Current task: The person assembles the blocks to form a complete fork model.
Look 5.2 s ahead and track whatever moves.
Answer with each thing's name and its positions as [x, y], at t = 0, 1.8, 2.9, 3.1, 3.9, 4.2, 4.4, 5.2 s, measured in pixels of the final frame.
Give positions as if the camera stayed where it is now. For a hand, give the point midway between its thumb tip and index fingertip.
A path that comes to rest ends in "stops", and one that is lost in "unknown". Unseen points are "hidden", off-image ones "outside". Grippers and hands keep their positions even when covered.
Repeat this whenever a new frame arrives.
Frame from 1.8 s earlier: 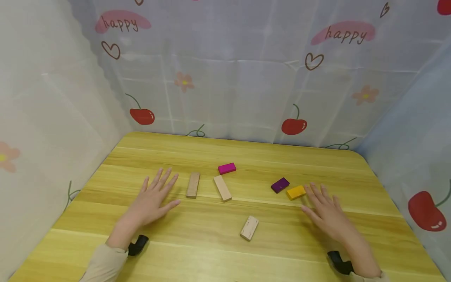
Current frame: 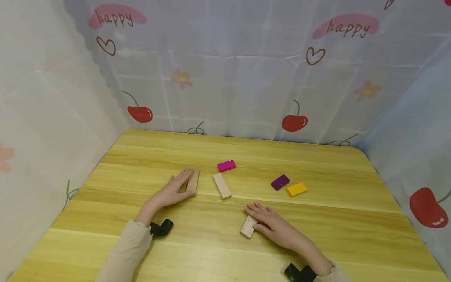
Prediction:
long plain wooden block: [193, 182] [186, 174] [212, 200] [214, 201] [211, 202] stops
left hand: [196, 180] [179, 174] [211, 184] [215, 187] [215, 190] [216, 191] stops

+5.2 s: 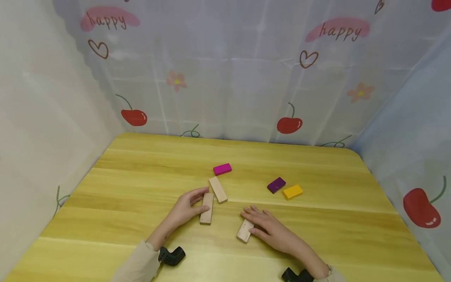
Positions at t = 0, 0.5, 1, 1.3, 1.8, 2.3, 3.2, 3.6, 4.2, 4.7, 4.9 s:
left hand: [210, 198] [210, 199] [210, 206] stops

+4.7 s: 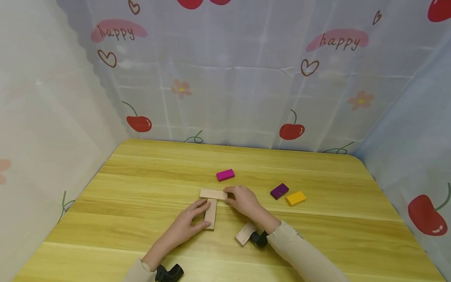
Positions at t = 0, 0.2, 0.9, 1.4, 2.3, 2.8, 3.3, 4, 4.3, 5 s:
short plain wooden block: [246, 233] [246, 233] [246, 233] [246, 233] [246, 233] [246, 233] [245, 228] [247, 224] [242, 217] [216, 230]
right hand: [225, 197] [225, 197] [226, 196] [227, 195] [255, 228] [246, 229] [244, 226] [247, 223] [242, 218] [218, 228]

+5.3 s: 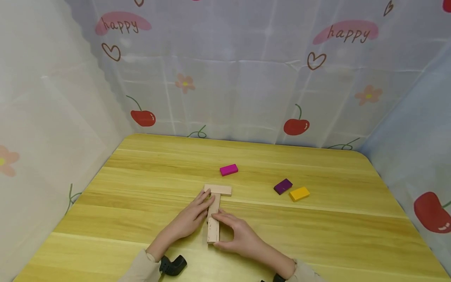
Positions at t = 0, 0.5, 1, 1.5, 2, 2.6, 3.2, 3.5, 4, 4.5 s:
right hand: [214, 230] [212, 233] [212, 234] [212, 235] [212, 236] [214, 237] [213, 237] [213, 236] [221, 222] [264, 186]

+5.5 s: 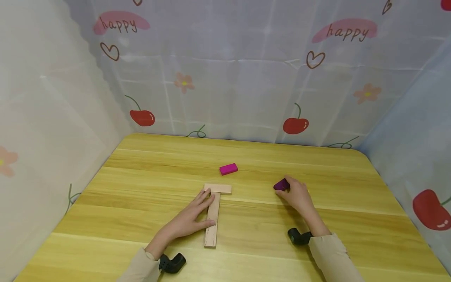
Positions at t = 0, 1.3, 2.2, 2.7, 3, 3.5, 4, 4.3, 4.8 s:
purple block: [282, 185] [248, 173] [233, 174] [233, 175] [234, 177] stops
right hand: [283, 183] [248, 172] [233, 172] stops

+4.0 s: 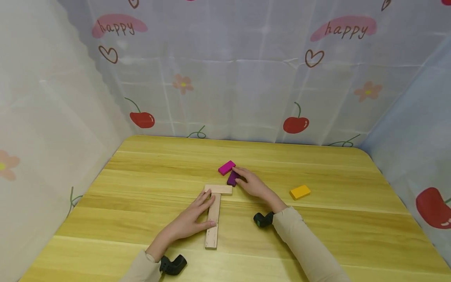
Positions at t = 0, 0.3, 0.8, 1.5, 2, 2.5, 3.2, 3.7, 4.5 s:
yellow block: [300, 192] [300, 192] [300, 192] [300, 192] [300, 192] [300, 191] [292, 187] [273, 183] [227, 170]
right hand: [236, 173] [235, 173] [235, 174] [261, 165] [304, 182] [300, 190] [295, 183] [277, 176] [231, 163]

